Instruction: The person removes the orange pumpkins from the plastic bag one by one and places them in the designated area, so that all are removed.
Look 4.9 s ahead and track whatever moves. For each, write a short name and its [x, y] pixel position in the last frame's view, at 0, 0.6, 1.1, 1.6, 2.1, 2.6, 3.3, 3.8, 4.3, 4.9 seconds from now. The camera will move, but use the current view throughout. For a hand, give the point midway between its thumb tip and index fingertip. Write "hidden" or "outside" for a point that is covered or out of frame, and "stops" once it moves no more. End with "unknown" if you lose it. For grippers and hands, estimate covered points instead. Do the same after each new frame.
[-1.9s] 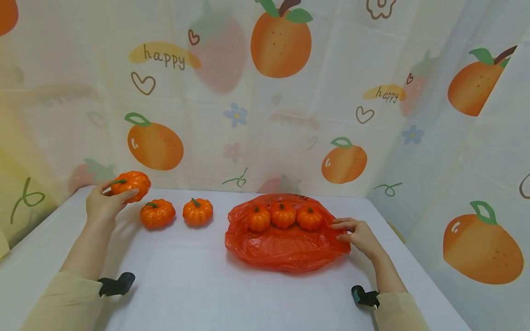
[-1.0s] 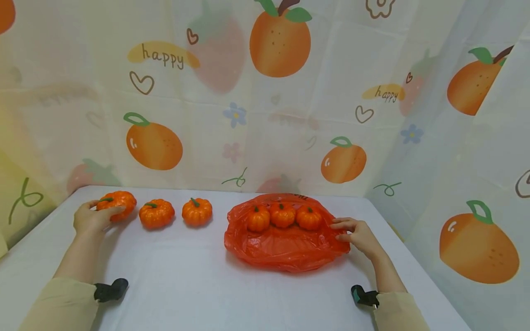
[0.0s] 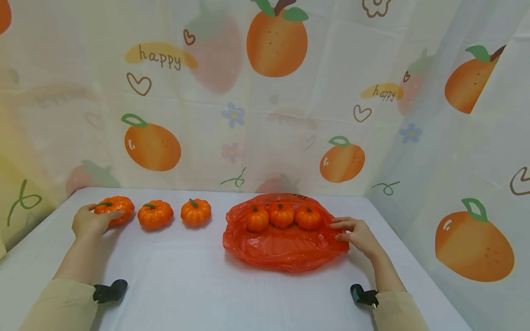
left hand: [101, 208] [101, 208] [98, 204] [112, 195] [138, 186] [170, 184] [207, 193] [229, 200] [252, 212] [260, 216]

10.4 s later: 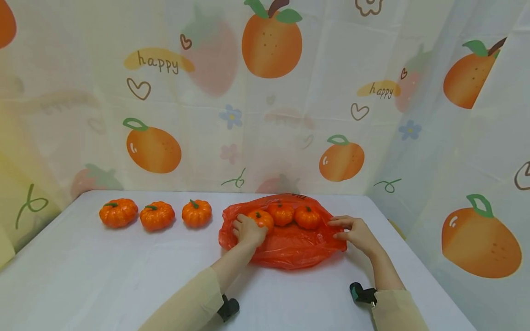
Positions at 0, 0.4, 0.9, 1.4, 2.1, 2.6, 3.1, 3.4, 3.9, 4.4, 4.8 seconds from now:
small orange pumpkin: [260, 222] [260, 223] [262, 215] [252, 211] [223, 206] [207, 210] [195, 224] [189, 232] [187, 235] [187, 239] [186, 241]
left hand: [248, 221] [245, 220] [252, 214] [241, 209] [213, 204] [197, 207] [185, 220] [180, 228] [178, 231] [178, 235] [177, 236]

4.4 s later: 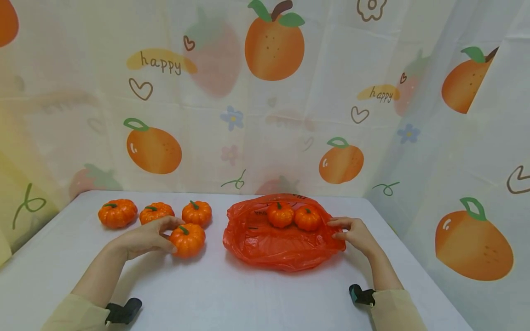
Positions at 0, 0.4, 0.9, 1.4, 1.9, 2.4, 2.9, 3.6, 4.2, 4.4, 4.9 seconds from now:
left hand: [178, 236] [177, 237] [176, 238] [175, 237] [177, 232] [174, 221] [187, 207] [221, 202] [257, 214] [264, 216] [265, 215]

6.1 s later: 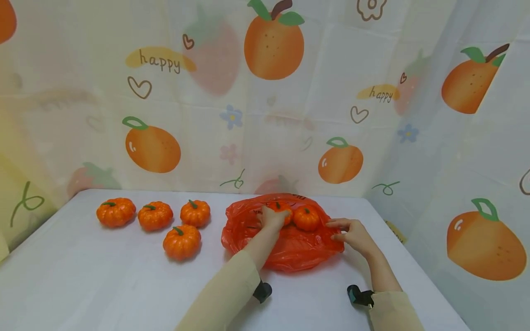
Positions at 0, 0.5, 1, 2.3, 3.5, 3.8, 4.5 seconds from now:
small orange pumpkin: [279, 214] [280, 214] [280, 214] [280, 221] [280, 214] [275, 214] [258, 207]
left hand: [271, 208] [272, 209] [271, 211] [271, 216] [270, 209] [266, 209] [247, 202]

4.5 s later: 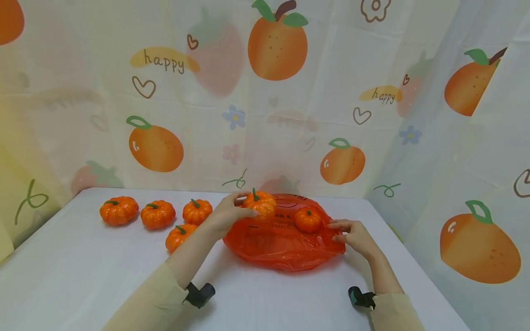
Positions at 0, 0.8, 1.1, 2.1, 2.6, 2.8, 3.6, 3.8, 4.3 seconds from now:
small orange pumpkin: [260, 207] [227, 202] [214, 199] [165, 206] [147, 220] [144, 226] [137, 240] stops
left hand: [249, 202] [216, 197] [203, 194] [155, 200] [137, 213] [135, 218] [126, 232] stops

